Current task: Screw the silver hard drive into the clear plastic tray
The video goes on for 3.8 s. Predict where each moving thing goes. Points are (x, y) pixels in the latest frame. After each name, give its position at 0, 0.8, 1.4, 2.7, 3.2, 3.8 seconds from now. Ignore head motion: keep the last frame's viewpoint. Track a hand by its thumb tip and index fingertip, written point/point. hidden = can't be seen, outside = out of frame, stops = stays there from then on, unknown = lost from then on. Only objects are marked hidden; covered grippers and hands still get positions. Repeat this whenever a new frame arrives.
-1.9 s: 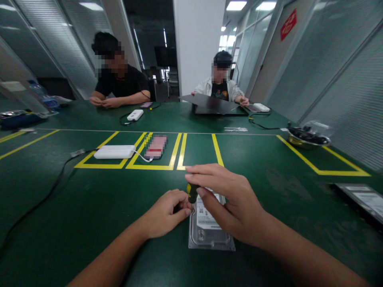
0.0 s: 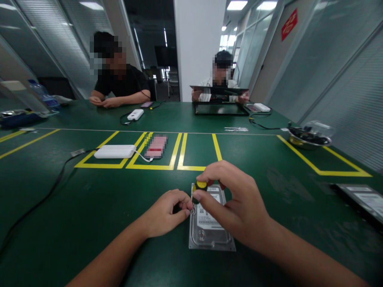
black and yellow screwdriver: (198, 191) (199, 193) (192, 193) (204, 195) (259, 197) (249, 188)
left hand: (189, 211)/(191, 210) (189, 210)/(189, 211) (190, 210)/(189, 210) (191, 220)/(191, 206) (192, 242)/(201, 197) (194, 239)/(202, 196)
right hand: (198, 194)/(200, 185) (196, 198)/(194, 188) (197, 203)/(187, 185) (204, 202)/(202, 187) (267, 204)/(255, 193) (267, 210)/(248, 200)

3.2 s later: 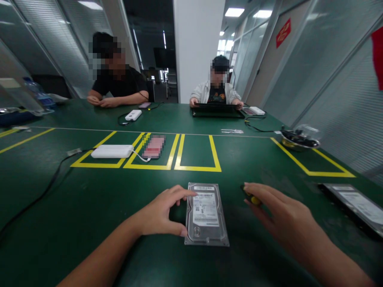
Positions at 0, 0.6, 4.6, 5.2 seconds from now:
black and yellow screwdriver: (250, 194) (242, 187) (245, 191) (245, 191)
right hand: (256, 200)/(246, 190) (259, 207)/(241, 198) unknown

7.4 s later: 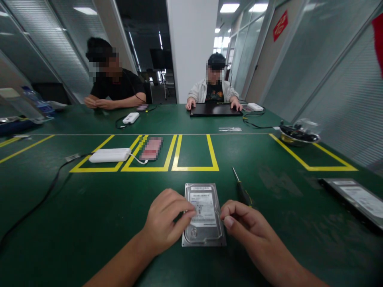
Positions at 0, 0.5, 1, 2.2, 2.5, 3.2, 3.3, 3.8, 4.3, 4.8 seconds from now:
black and yellow screwdriver: (242, 190) (242, 190) (242, 190) (242, 190) (242, 190) (241, 188) (241, 187) (242, 176) stops
left hand: (191, 210)/(195, 211) (220, 225)/(229, 224) (226, 214)/(232, 213) (226, 216)/(228, 218) (214, 206)/(215, 209) (209, 201)/(210, 205) (210, 202)/(211, 205) (218, 206)/(220, 209) stops
right hand: (223, 215)/(224, 226) (224, 215)/(224, 226) (229, 206)/(228, 216) (226, 210)/(226, 221) (234, 204)/(233, 201) (243, 200)/(241, 190) (243, 199)/(239, 189) (239, 191)/(234, 184) stops

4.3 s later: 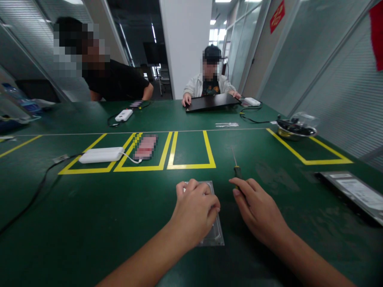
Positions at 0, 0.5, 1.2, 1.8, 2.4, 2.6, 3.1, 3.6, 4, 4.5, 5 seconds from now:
black and yellow screwdriver: (238, 171) (236, 171) (236, 171) (236, 172) (235, 172) (235, 172) (236, 172) (236, 172) (236, 172) (239, 173) (254, 185)
left hand: (218, 206)/(219, 210) (217, 205)/(218, 210) (216, 205)/(216, 211) (216, 205)/(216, 210) (219, 205)/(217, 211) (219, 205)/(217, 210) (216, 205)/(216, 210) (216, 204)/(216, 210) (215, 205)/(216, 211) (215, 207)/(216, 211) (211, 220)/(213, 218)
right hand: (236, 189)/(229, 180) (236, 190)/(229, 181) (236, 191)/(229, 181) (235, 191)/(229, 181) (234, 192)/(228, 182) (234, 192)/(228, 182) (235, 192)/(228, 182) (235, 193)/(228, 182) (235, 192)/(228, 182) (234, 193)/(229, 179) (253, 189)/(250, 171)

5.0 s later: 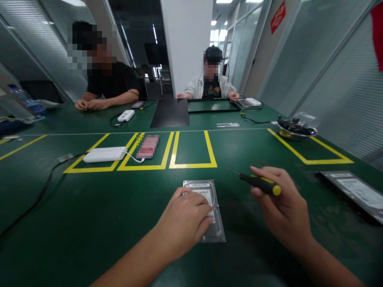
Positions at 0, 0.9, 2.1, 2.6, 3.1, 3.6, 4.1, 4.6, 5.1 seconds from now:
black and yellow screwdriver: (254, 181) (247, 186) (235, 188) (235, 182) (234, 182) (234, 182) (232, 189) (228, 190) (225, 189)
right hand: (253, 186)/(251, 169) (251, 184)/(263, 169) (232, 189)/(240, 173) (235, 179)/(243, 162) (233, 178)/(240, 163) (235, 178)/(241, 163) (236, 187)/(236, 176) (235, 190)/(230, 182) (227, 187)/(224, 185)

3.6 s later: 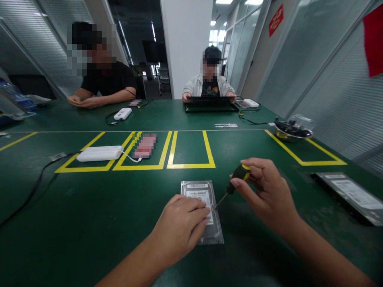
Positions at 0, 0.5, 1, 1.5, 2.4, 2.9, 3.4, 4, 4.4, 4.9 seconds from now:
black and yellow screwdriver: (234, 183) (232, 190) (228, 192) (225, 191) (227, 191) (224, 192) (225, 189) (225, 188) (230, 192) (226, 190)
left hand: (206, 220)/(213, 215) (207, 221)/(215, 214) (206, 220)/(214, 213) (206, 221)/(214, 213) (205, 220)/(214, 213) (205, 220)/(212, 215) (205, 220)/(214, 213) (205, 221)/(213, 214) (205, 221)/(212, 215) (213, 212)/(216, 204)
right hand: (235, 180)/(241, 164) (236, 189)/(236, 178) (235, 192)/(230, 184) (228, 189)/(224, 187) (230, 189)/(225, 187) (231, 188)/(219, 184) (238, 184)/(222, 182) (235, 182)/(222, 181) (233, 186)/(225, 188) (237, 190)/(218, 186)

